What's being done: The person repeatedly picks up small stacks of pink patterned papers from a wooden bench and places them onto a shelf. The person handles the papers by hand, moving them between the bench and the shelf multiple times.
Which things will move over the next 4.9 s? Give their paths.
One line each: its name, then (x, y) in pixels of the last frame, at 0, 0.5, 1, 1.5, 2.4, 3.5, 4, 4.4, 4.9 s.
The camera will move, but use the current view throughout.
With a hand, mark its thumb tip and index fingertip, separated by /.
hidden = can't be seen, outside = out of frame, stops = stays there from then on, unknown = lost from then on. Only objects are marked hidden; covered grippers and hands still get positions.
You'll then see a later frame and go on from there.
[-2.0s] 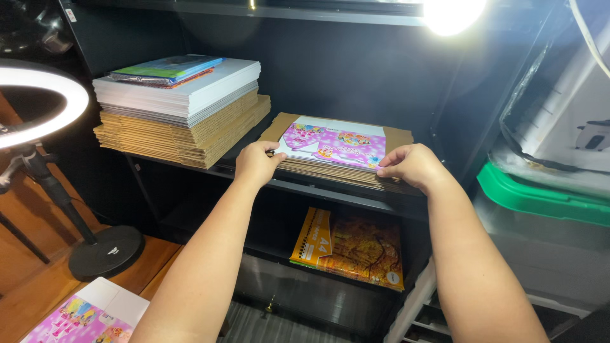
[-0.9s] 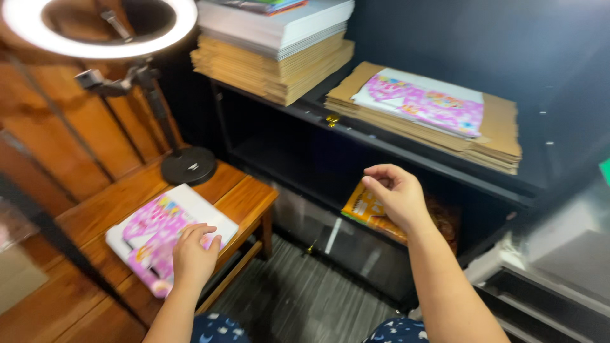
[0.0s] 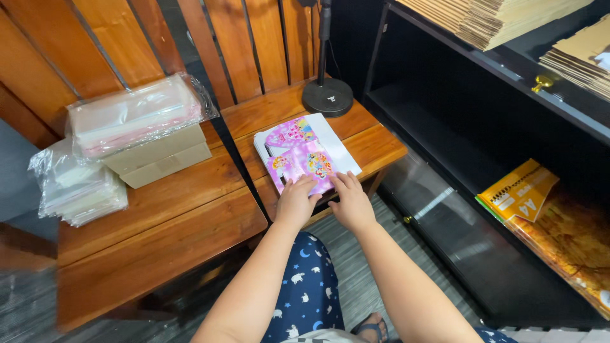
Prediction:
pink patterned flat paper box: (306, 155) (306, 155) (306, 157) (308, 160) (336, 179) (340, 171) (438, 148) outside outside
left hand: (321, 196)/(318, 182) (321, 197)/(318, 184) (322, 197)/(318, 183) (328, 198)/(327, 190) (295, 169)/(291, 163) (292, 170)/(286, 156) (357, 148)/(350, 124) (483, 96)/(484, 69) outside
right hand: (330, 205)/(331, 180) (328, 210)/(330, 181) (341, 189)/(345, 182) (335, 194)/(336, 194) (373, 197)/(378, 190) (380, 195)/(389, 181) (502, 197)/(524, 176) outside outside

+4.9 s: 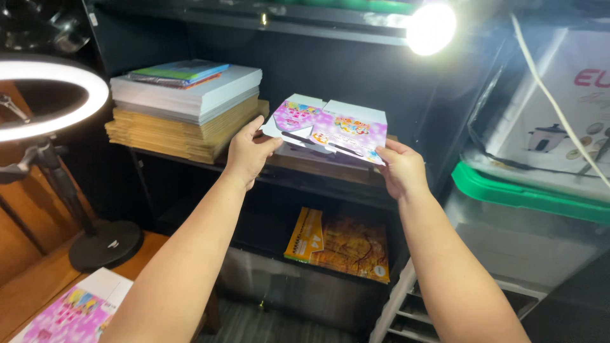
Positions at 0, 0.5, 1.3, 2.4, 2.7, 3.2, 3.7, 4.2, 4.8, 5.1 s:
pink patterned flat paper box: (327, 130) (328, 130) (326, 145) (327, 145) (326, 143) (312, 143) stops
left hand: (282, 141)/(261, 118) (289, 139)/(274, 125) (290, 151)/(279, 141) (283, 151)/(278, 144) (282, 151)/(277, 144) (279, 150)/(273, 139) (204, 246)/(202, 238) outside/(119, 334) outside outside
right hand: (372, 147)/(380, 140) (370, 140)/(379, 135) (367, 151)/(374, 150) (371, 158)/(373, 155) (366, 170)/(372, 160) (371, 159)/(378, 151) (343, 169)/(346, 163) (233, 247)/(234, 241) outside/(137, 332) outside/(137, 339)

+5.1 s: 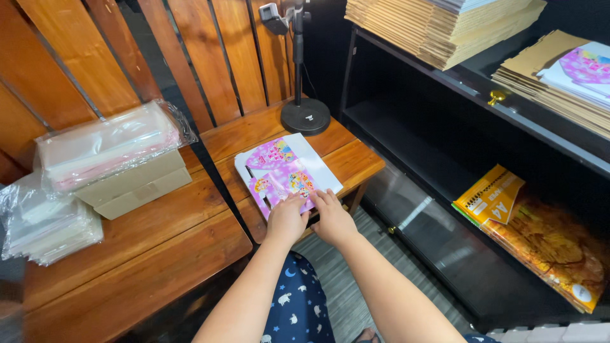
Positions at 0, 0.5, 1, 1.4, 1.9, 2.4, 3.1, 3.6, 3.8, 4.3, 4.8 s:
pink patterned flat paper box: (287, 174) (287, 174) (287, 174) (288, 177) (298, 185) (311, 191) (317, 195) (317, 190) (325, 183) (434, 147) outside
left hand: (308, 212)/(306, 201) (309, 210)/(307, 201) (309, 211)/(307, 201) (308, 211)/(306, 207) (329, 203)/(329, 204) (352, 203)/(346, 195) (278, 192)/(266, 186) (269, 189)/(265, 179) (272, 184)/(268, 175) (343, 155)/(339, 136) (545, 95)/(534, 39)
right hand: (313, 229)/(312, 197) (311, 231)/(313, 198) (309, 230)/(311, 199) (334, 202)/(337, 197) (316, 226)/(319, 207) (348, 223)/(342, 211) (346, 218)/(356, 208) (353, 213)/(362, 200) (367, 206)/(377, 190) (491, 189)/(510, 168) outside

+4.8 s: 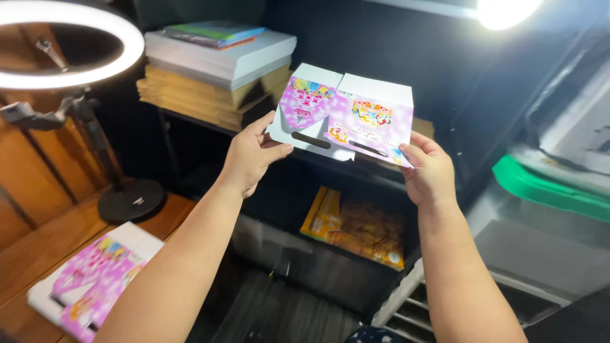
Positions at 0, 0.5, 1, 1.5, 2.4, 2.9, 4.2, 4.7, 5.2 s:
pink patterned flat paper box: (343, 116) (366, 111) (359, 122) (358, 126) (359, 125) (359, 124) (279, 150) stops
left hand: (292, 147)/(274, 112) (316, 125)/(302, 105) (313, 131)/(303, 118) (312, 134)/(303, 122) (305, 134)/(302, 125) (304, 132)/(302, 124) (178, 280)/(177, 274) (146, 320)/(139, 308) (148, 327)/(140, 315)
right hand: (399, 144)/(404, 131) (407, 129)/(415, 124) (399, 130)/(407, 130) (396, 143)/(404, 139) (399, 161)/(402, 152) (397, 163)/(398, 155) (331, 190)/(334, 183) (227, 252)/(227, 244) (165, 338)/(158, 300)

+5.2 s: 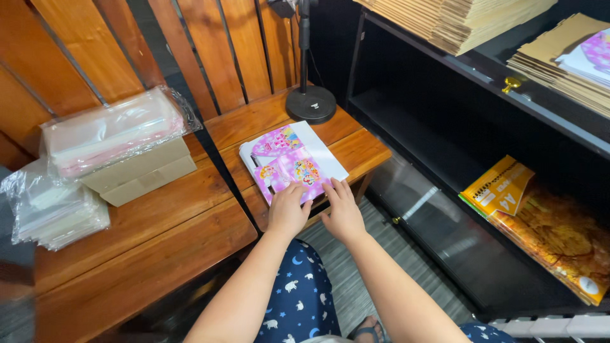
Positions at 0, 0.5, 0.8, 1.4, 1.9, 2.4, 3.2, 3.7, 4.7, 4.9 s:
pink patterned flat paper box: (292, 165) (292, 165) (292, 165) (292, 165) (292, 164) (306, 174) (331, 186) (334, 177) outside outside
left hand: (311, 201)/(309, 190) (311, 202)/(308, 191) (312, 201)/(308, 191) (311, 202)/(308, 192) (312, 199)/(309, 188) (340, 188)/(338, 190) (291, 169)/(290, 164) (285, 171)/(280, 167) (486, 95)/(483, 67) (558, 58)/(549, 35)
right hand: (321, 215)/(324, 185) (317, 222)/(316, 186) (317, 224)/(316, 187) (316, 225)/(316, 188) (331, 196)/(339, 184) (351, 185)/(341, 186) (363, 204)/(373, 192) (373, 201)/(379, 186) outside outside

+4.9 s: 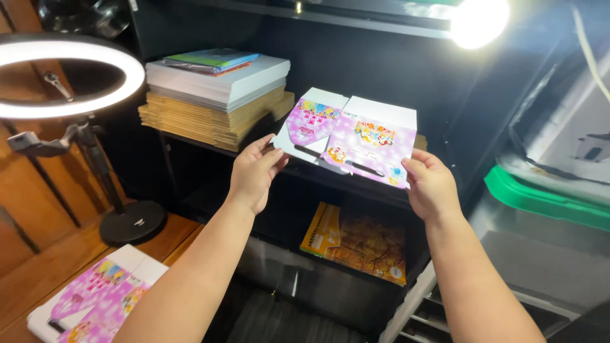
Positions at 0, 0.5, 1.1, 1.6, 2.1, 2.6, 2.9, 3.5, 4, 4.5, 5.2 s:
pink patterned flat paper box: (348, 136) (359, 123) (352, 138) (350, 139) (351, 138) (352, 136) (351, 137) (351, 136) (338, 139) stops
left hand: (282, 149)/(275, 136) (303, 125)/(294, 115) (300, 139)/(292, 133) (298, 143)/(289, 138) (302, 144)/(291, 140) (305, 143)/(295, 140) (297, 142)/(293, 140) (296, 145)/(295, 143) (273, 176)/(270, 168) (166, 293)/(161, 285) (151, 330)/(144, 316)
right hand: (400, 158)/(404, 149) (403, 137)/(410, 133) (396, 140)/(401, 141) (396, 148)/(397, 149) (392, 167)/(398, 159) (395, 167)/(397, 161) (397, 167)/(396, 161) (397, 167)/(395, 161) (400, 147)/(401, 139) (289, 208)/(289, 201) (163, 329)/(155, 300)

